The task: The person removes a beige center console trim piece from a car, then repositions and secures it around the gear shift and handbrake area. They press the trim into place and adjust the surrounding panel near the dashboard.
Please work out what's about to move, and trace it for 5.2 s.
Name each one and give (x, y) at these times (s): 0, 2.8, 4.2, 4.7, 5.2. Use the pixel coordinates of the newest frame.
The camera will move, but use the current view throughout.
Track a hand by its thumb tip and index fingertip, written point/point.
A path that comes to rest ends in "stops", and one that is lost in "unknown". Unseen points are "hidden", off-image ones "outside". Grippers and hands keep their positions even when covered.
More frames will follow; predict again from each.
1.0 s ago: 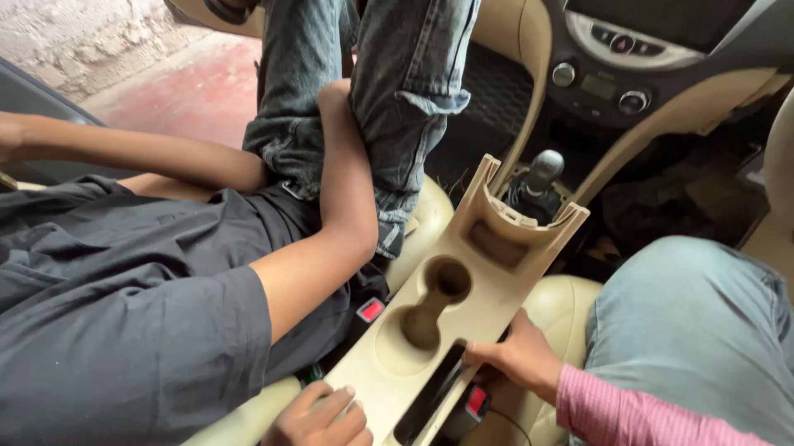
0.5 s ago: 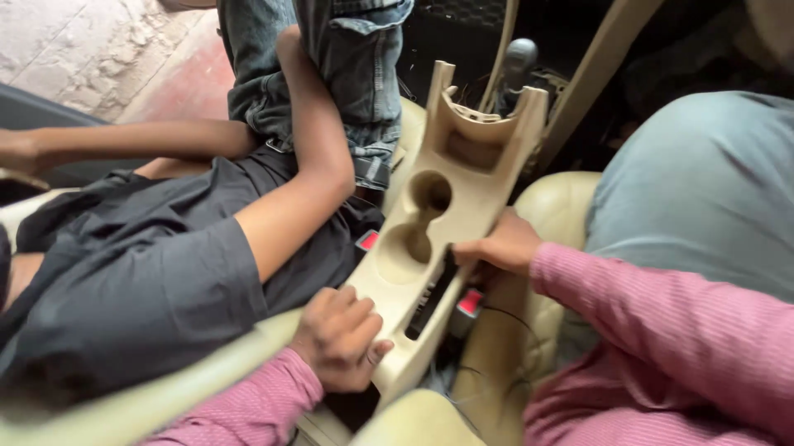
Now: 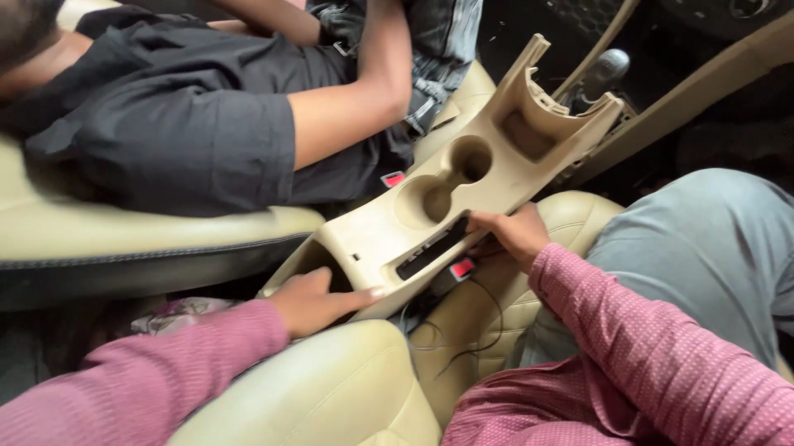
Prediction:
beige center console trim with cup holders: (428, 204) (461, 169) hidden hidden (446, 197)
left hand: (386, 299)/(342, 304) (353, 339)/(362, 317) unknown
right hand: (476, 218)/(477, 221) (548, 159)/(532, 172) (609, 66)/(629, 68) (588, 122)/(656, 134) (584, 131)/(626, 143)

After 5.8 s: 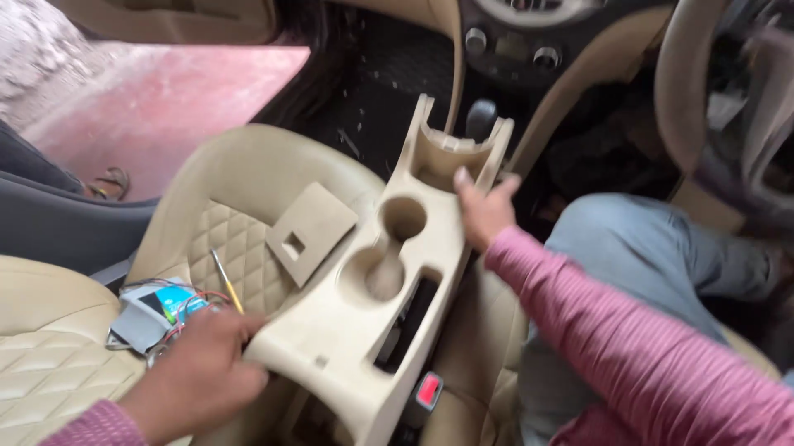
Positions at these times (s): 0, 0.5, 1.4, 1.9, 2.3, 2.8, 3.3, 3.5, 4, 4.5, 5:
beige center console trim with cup holders: (370, 285) (389, 250) (381, 292) (373, 307) (360, 315) (361, 332) (344, 334) (345, 327) (368, 318) (372, 308) (437, 255)
left hand: (257, 367)/(283, 334) (310, 307)/(319, 282) (250, 427)/(259, 399) (212, 409)/(242, 386) (199, 442)/(228, 413) (237, 418)/(237, 392) (248, 391)/(243, 388) (246, 399)/(238, 395) (240, 423)/(263, 410) (346, 247)/(334, 227) (470, 233)/(416, 154)
right hand: (460, 174)/(507, 179) (470, 146)/(512, 164) (452, 207)/(502, 205) (451, 223)/(478, 234) (443, 234)/(475, 237) (456, 243)/(498, 251) (452, 236)/(480, 216) (454, 245)/(492, 207) (454, 232)/(492, 204) (455, 249)/(487, 225) (472, 261)/(484, 235)

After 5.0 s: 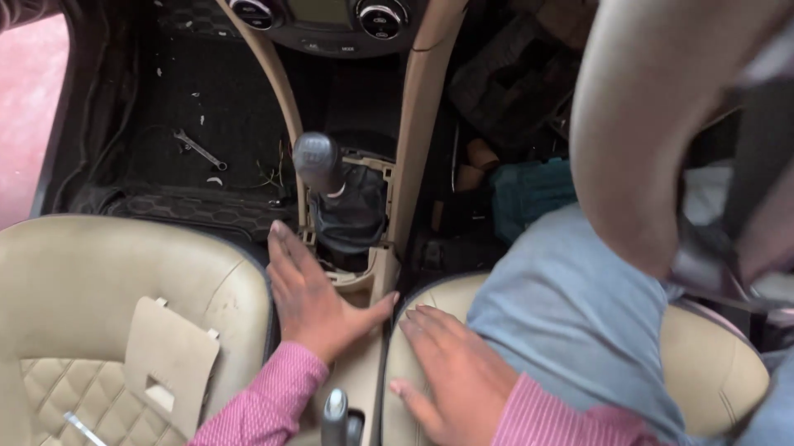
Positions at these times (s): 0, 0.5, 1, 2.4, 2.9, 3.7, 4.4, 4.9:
beige center console trim with cup holders: (354, 372) (352, 371) (347, 382) (313, 414) (323, 422) (311, 426) (308, 431) (318, 399)
left hand: (391, 296)/(272, 222) (394, 289)/(285, 220) (387, 293)/(280, 230) (300, 252)/(290, 242) (307, 249)/(304, 250) (300, 239)/(291, 234) (308, 238)/(297, 233) (231, 188)/(288, 185)
right hand: (399, 386)/(408, 318) (397, 410)/(399, 327) (376, 313)/(404, 292) (380, 273)/(398, 269) (383, 269)/(395, 265) (383, 260)/(411, 252) (337, 313)/(372, 302) (313, 288)/(333, 276)

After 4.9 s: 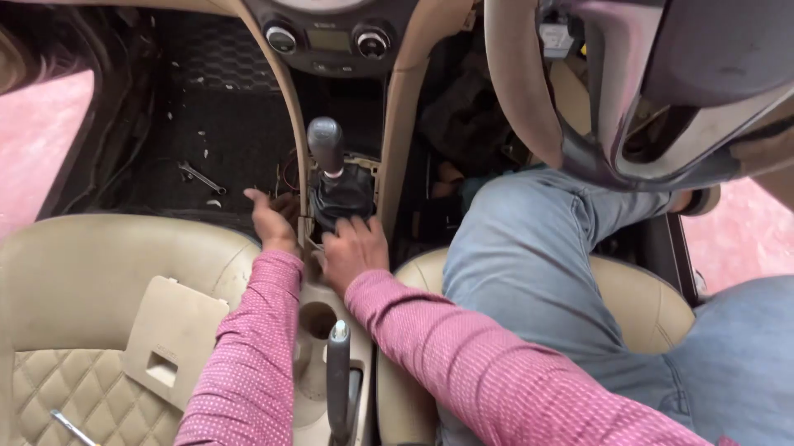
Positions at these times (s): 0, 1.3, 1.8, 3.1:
beige center console trim with cup holders: (316, 365) (319, 380) (337, 366) (364, 368)
left hand: (247, 189)/(291, 192) (282, 174)/(299, 198) (287, 177)/(302, 198) (390, 291)/(291, 230)
right hand: (316, 255)/(332, 246) (362, 242)/(391, 234) (358, 241)/(389, 227) (369, 250)/(384, 240)

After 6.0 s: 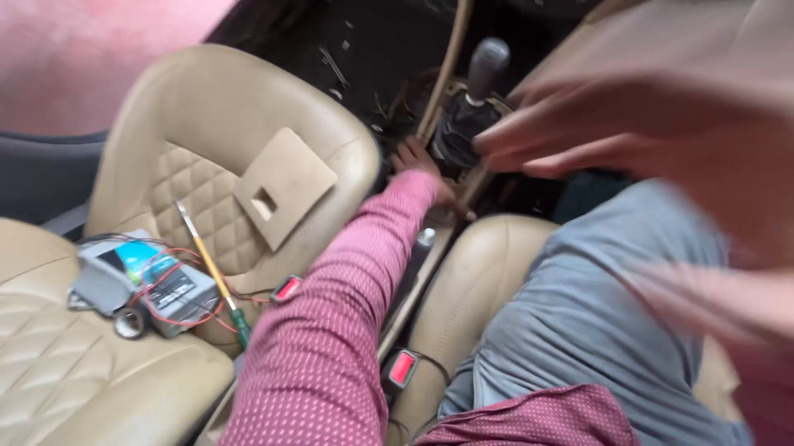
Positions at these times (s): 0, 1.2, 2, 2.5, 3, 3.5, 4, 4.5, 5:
beige center console trim with cup holders: (403, 297) (390, 283) (387, 293) (388, 292) (383, 271) (377, 272) (382, 280) (391, 289) (425, 282)
left hand: (471, 216)/(410, 136) (445, 254)/(411, 172) (438, 270)/(405, 180) (428, 267)/(411, 191) (372, 328)/(371, 305) (367, 338)/(365, 312) (376, 273)/(374, 264) (455, 233)/(413, 142) (462, 230)/(419, 145)
right hand: (627, 232)/(621, 146) (444, 223)/(487, 204) (468, 233)/(476, 216) (468, 237)/(477, 211) (449, 248)/(472, 214) (449, 252)/(465, 220) (453, 223)/(479, 208) (453, 223)/(475, 204) (466, 222)/(470, 200)

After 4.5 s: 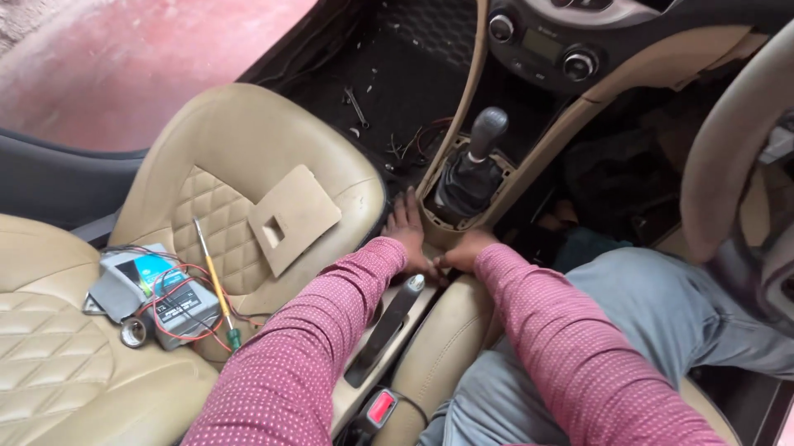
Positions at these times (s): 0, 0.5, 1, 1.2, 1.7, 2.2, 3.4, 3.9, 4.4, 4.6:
beige center console trim with cup holders: (372, 325) (407, 322) (408, 328) (400, 321) (434, 284) (425, 282) (415, 301) (423, 286) (435, 279) (434, 279)
left hand: (439, 278)/(409, 187) (448, 275)/(415, 190) (449, 286)/(413, 194) (455, 281)/(416, 191) (468, 268)/(420, 184) (464, 265)/(417, 177) (461, 267)/(415, 186) (467, 205)/(418, 185) (455, 197)/(425, 181) (455, 198)/(423, 183)
right hand: (440, 267)/(464, 251) (452, 268)/(459, 246) (449, 252)/(474, 243) (483, 213)/(491, 215) (551, 122)/(564, 115) (558, 117)/(567, 110) (549, 101)/(588, 106) (555, 95)/(591, 93) (535, 79)/(596, 73) (477, 108)/(509, 94)

